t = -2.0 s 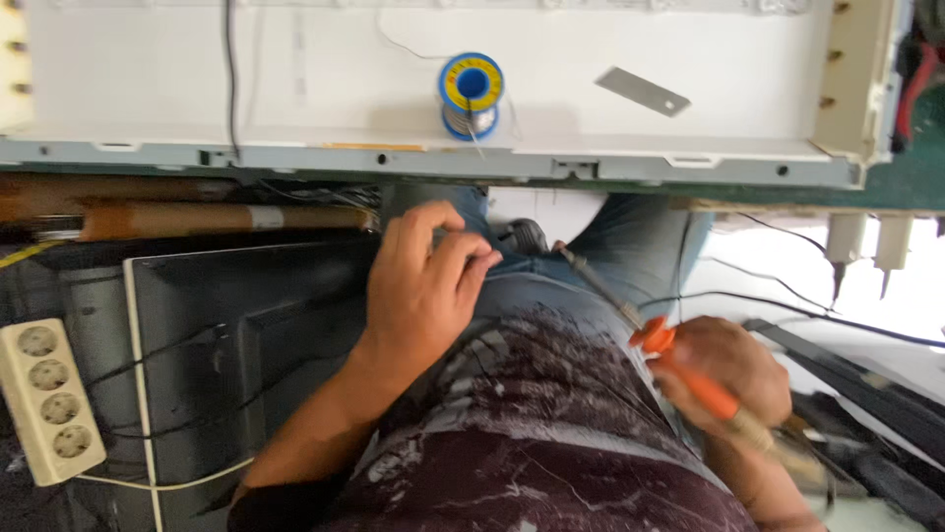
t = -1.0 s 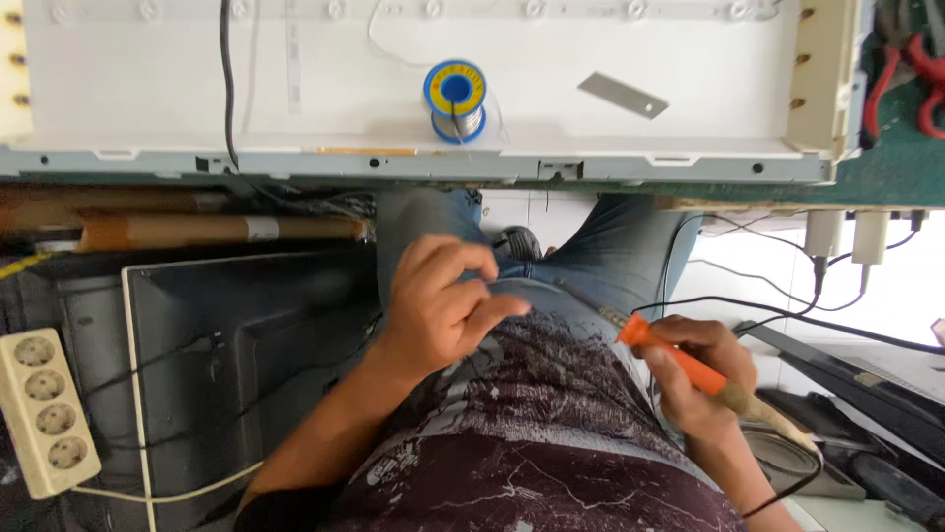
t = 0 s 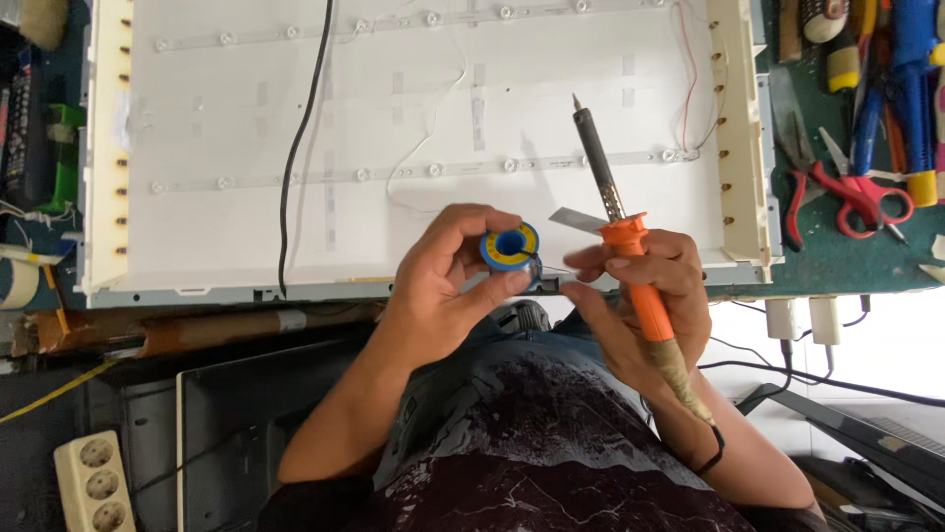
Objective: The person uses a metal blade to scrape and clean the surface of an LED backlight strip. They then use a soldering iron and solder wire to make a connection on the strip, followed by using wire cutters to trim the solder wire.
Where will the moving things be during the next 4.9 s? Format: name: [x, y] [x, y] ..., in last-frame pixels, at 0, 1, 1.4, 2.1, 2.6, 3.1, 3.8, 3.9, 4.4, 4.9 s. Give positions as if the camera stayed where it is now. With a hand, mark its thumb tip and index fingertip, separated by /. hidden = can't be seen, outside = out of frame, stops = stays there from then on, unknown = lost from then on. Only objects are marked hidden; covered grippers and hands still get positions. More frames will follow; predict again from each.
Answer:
orange-handled soldering iron: [626, 236] [646, 252] [718, 231] [690, 239] [672, 239] [665, 235] stops
blue and yellow solder spool: [509, 251] [556, 302] [528, 260] [525, 160] [535, 187] [538, 189] stops
left hand: [520, 277]/[512, 225] [549, 313]/[563, 265] [582, 266]/[566, 233] [562, 139]/[543, 144] [565, 152]/[550, 156] stops
right hand: [569, 290]/[621, 273] [606, 298]/[651, 283] [650, 285]/[726, 267] [697, 261]/[713, 244] [670, 260]/[686, 248] [665, 255]/[678, 243] stops

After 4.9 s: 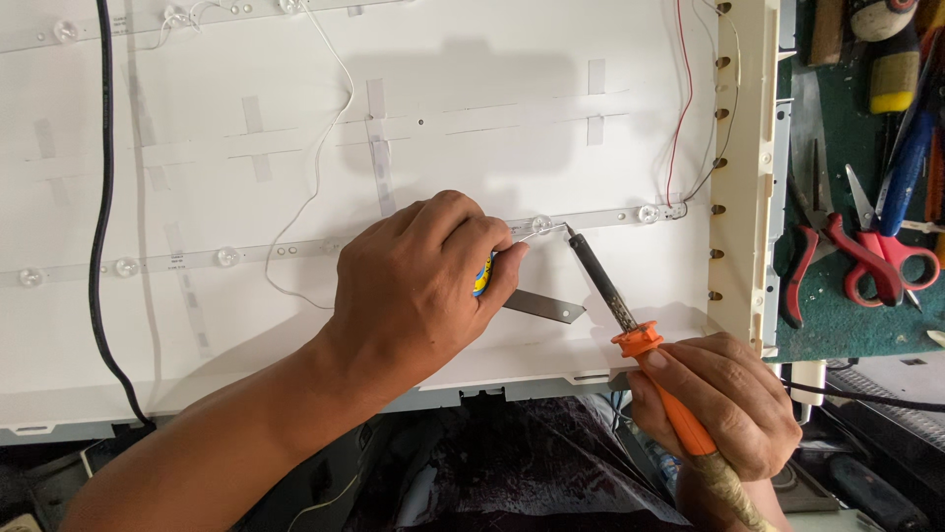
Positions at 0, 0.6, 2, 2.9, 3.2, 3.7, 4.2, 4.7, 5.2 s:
orange-handled soldering iron: [639, 341] [638, 341] [731, 380] [592, 345] stops
blue and yellow solder spool: [483, 273] [485, 270] [430, 253] [433, 248] [432, 248] [441, 248] stops
left hand: [514, 235]/[493, 248] [518, 231]/[494, 244] [477, 239]/[456, 247] [462, 236]/[447, 243] [460, 235]/[444, 243] [466, 232]/[448, 244] [466, 230]/[447, 246] stops
right hand: [637, 371]/[653, 361] [631, 370]/[651, 361] [735, 440]/[767, 398] [602, 383]/[607, 364] stops

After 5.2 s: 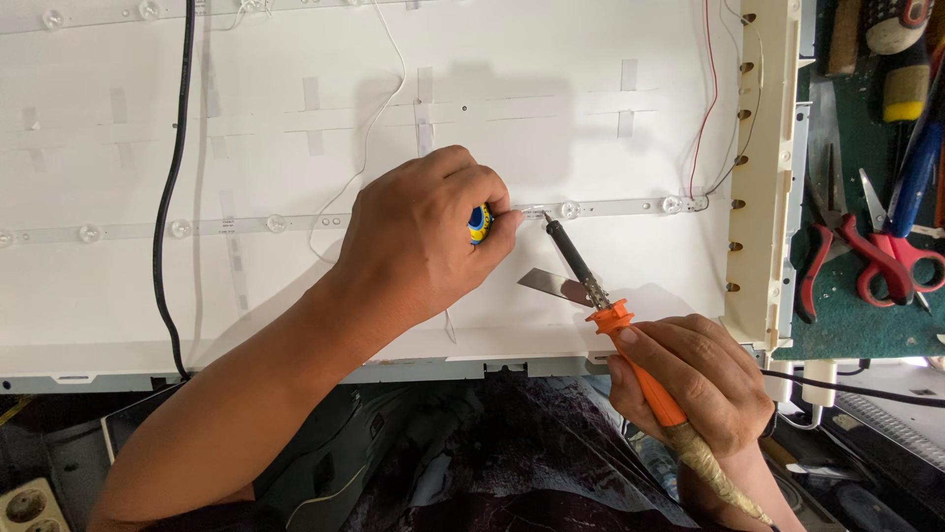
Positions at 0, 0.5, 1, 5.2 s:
orange-handled soldering iron: [611, 318] [610, 318] [671, 321] hidden
blue and yellow solder spool: [478, 223] [476, 222] [471, 213] [519, 113]
thin white wire: [360, 171] [360, 171] [360, 171] [455, 316]
left hand: [505, 206]/[487, 219] [506, 208]/[486, 216] [505, 201]/[486, 209] [430, 351]/[429, 348]
right hand: [618, 354]/[626, 337] [616, 356]/[625, 337] [688, 376]/[700, 346] unknown

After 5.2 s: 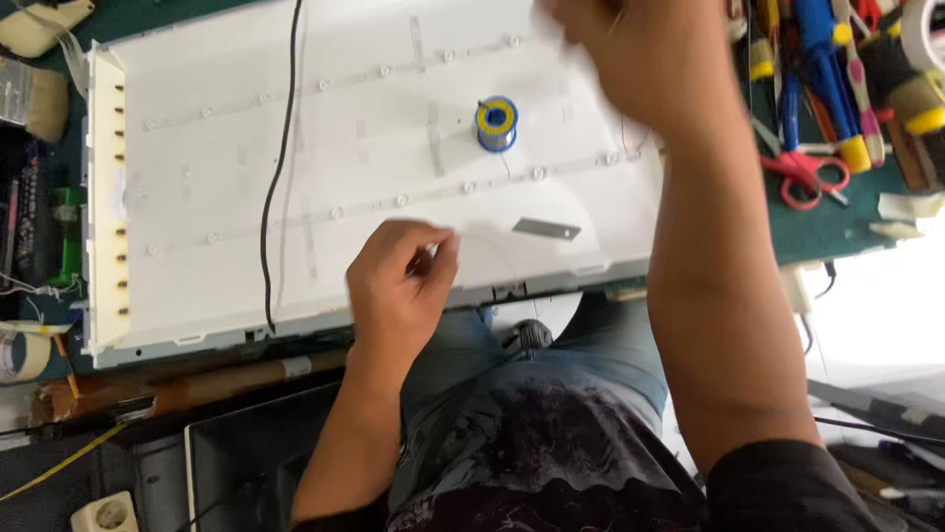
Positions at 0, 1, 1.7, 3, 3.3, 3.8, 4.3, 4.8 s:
thin white wire: [467, 236] [484, 255] [476, 229] [464, 266] [468, 263] [453, 289] [445, 296] [437, 258]
blue-handled wire cutters: [789, 103] [789, 103] [820, 51] [576, 92] [571, 94] [632, 140] [611, 185] [551, 156]
left hand: [449, 242]/[448, 240] [470, 263]/[471, 255] [459, 234]/[463, 234] [503, 171]/[502, 172] [504, 168]/[504, 168] [501, 204]/[503, 206] [504, 231]/[511, 235] [502, 197]/[510, 197]

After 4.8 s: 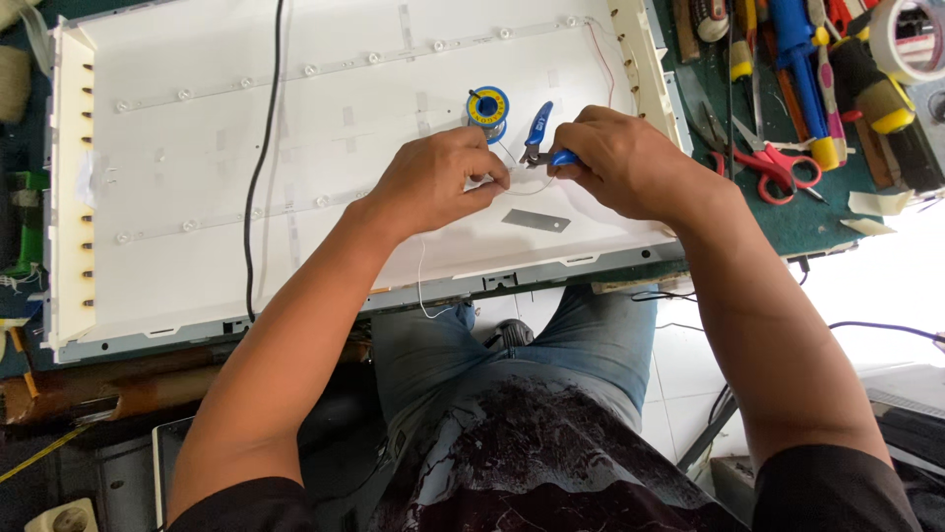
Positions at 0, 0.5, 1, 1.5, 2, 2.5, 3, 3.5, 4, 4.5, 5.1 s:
thin white wire: [424, 248] [424, 246] [422, 259] [530, 226] [527, 219] [522, 215] [515, 271] [544, 214] [546, 187] [547, 180] [523, 183]
blue-handled wire cutters: [540, 145] [534, 135] [651, 89] [591, 130] [606, 133] [614, 140] [619, 143] [640, 122] [618, 79] [643, 69] [617, 108]
left hand: [491, 186]/[499, 186] [490, 174]/[500, 172] [493, 175]/[499, 173] [520, 216]/[527, 215] [516, 216]/[520, 206] [520, 230]/[522, 206] [528, 245]/[533, 233] [525, 230]/[529, 221] [521, 159]/[528, 156] [535, 192]/[543, 193] [492, 186]/[501, 196]
right hand: [565, 166]/[562, 159] [558, 155]/[559, 145] [586, 156]/[643, 157] [533, 238]/[593, 220] [530, 223]/[593, 215] [525, 211]/[594, 213] [537, 238]/[606, 223] [543, 205]/[609, 203] [564, 157]/[617, 145] [555, 165]/[622, 153] [554, 186]/[596, 186]

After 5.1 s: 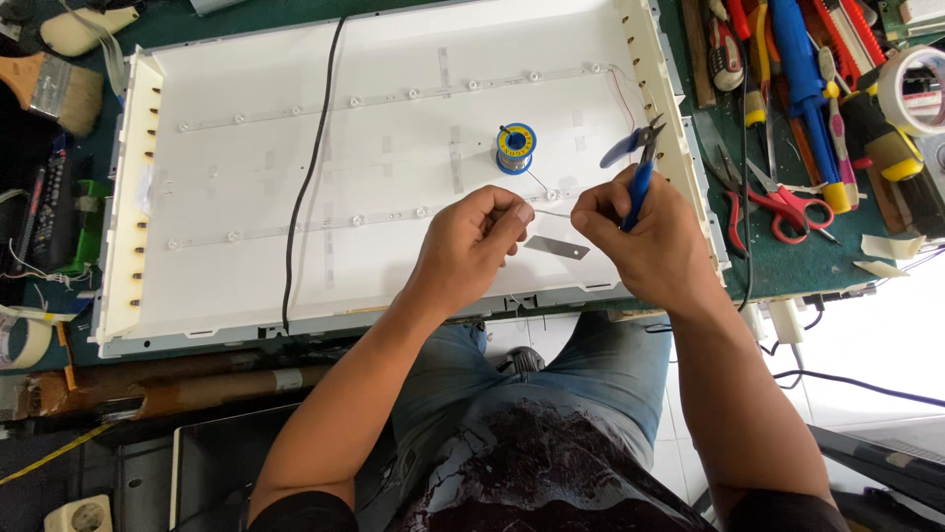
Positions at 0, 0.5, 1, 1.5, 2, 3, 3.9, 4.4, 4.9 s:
thin white wire: [551, 213] [539, 250] [539, 252] [538, 254] [536, 258] [527, 267] [503, 257] [503, 256] [516, 238]
blue-handled wire cutters: [641, 149] [595, 199] [613, 175] [616, 175] [603, 180] [586, 182] [579, 190] [581, 193] [606, 191]
left hand: [522, 214]/[529, 223] [523, 241]/[528, 246] [518, 252]/[523, 244] [533, 259]/[529, 240] [527, 263]/[527, 242] [526, 268]/[521, 252] [485, 244]/[479, 232] [486, 242]/[480, 233] [496, 247]/[491, 213]
right hand: [579, 216]/[619, 219] [546, 255]/[592, 259] [542, 249]/[593, 250] [544, 245]/[598, 246] [535, 253]/[586, 249] [515, 269]/[576, 252] [513, 271]/[561, 259] [518, 261]/[564, 261] [527, 253]/[576, 255]

